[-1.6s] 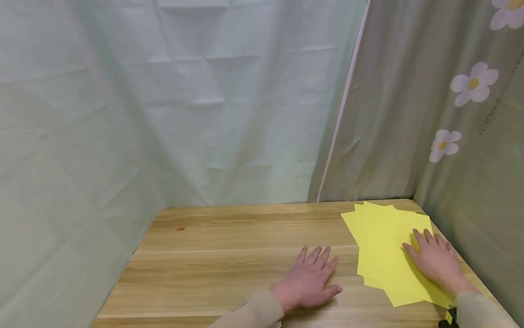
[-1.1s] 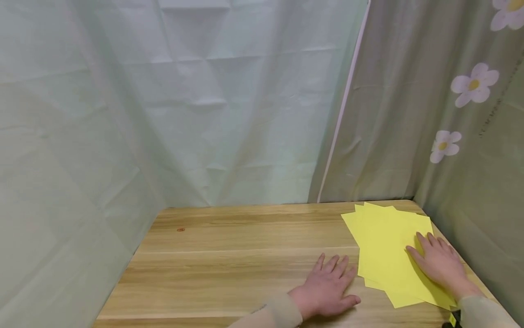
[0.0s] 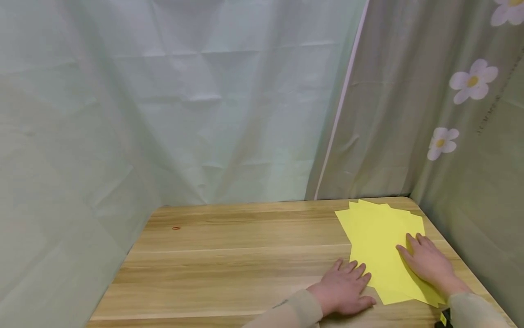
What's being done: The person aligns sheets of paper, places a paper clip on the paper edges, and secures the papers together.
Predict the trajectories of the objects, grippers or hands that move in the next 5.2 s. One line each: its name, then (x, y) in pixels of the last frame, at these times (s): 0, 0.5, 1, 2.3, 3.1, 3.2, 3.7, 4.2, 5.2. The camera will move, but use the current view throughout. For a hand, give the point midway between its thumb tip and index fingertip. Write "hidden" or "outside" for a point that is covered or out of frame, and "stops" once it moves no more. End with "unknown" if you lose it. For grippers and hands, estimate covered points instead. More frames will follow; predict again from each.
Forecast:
stack of yellow paper sheets: (386, 247) (378, 248) (367, 249) (344, 256) (337, 259) (336, 258) (336, 258) (336, 258) (329, 259)
left hand: (368, 290) (358, 291) (345, 292) (319, 301) (310, 294) (311, 286) (313, 278) (312, 277) (304, 278)
right hand: (396, 241) (387, 241) (375, 244) (355, 252) (347, 256) (347, 257) (346, 257) (347, 255) (340, 257)

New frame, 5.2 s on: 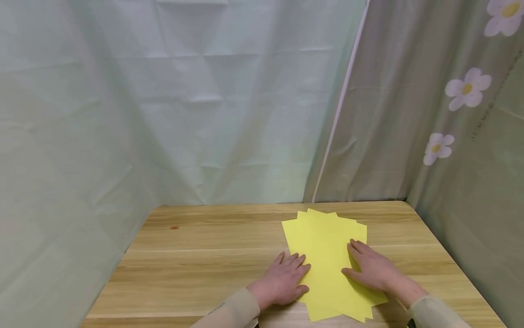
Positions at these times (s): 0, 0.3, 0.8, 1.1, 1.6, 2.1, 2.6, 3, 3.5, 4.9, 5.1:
stack of yellow paper sheets: (327, 261) (322, 260) (316, 260) (313, 260) (306, 259) (297, 258) (291, 259) (287, 258) stops
left hand: (302, 279) (298, 277) (291, 276) (287, 275) (280, 275) (271, 275) (264, 274) (258, 274) (255, 272) (233, 250) (234, 249)

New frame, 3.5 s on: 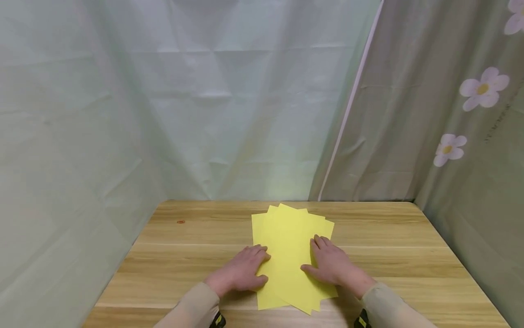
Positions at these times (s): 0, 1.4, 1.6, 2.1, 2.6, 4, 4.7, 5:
left hand: (259, 268) (239, 246) stops
right hand: (298, 253) (329, 248) (327, 248) (327, 248) (327, 248) (321, 251) (309, 253) (308, 254)

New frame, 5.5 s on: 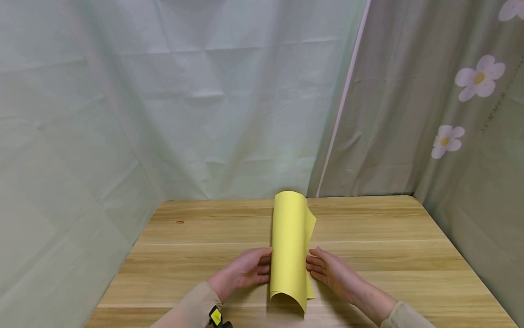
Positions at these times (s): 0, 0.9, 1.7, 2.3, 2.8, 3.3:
stack of yellow paper sheets: (289, 243) (291, 246) (290, 246) (292, 255) (292, 258) (293, 252)
left hand: (268, 254) (265, 252) (259, 244) (258, 256) stops

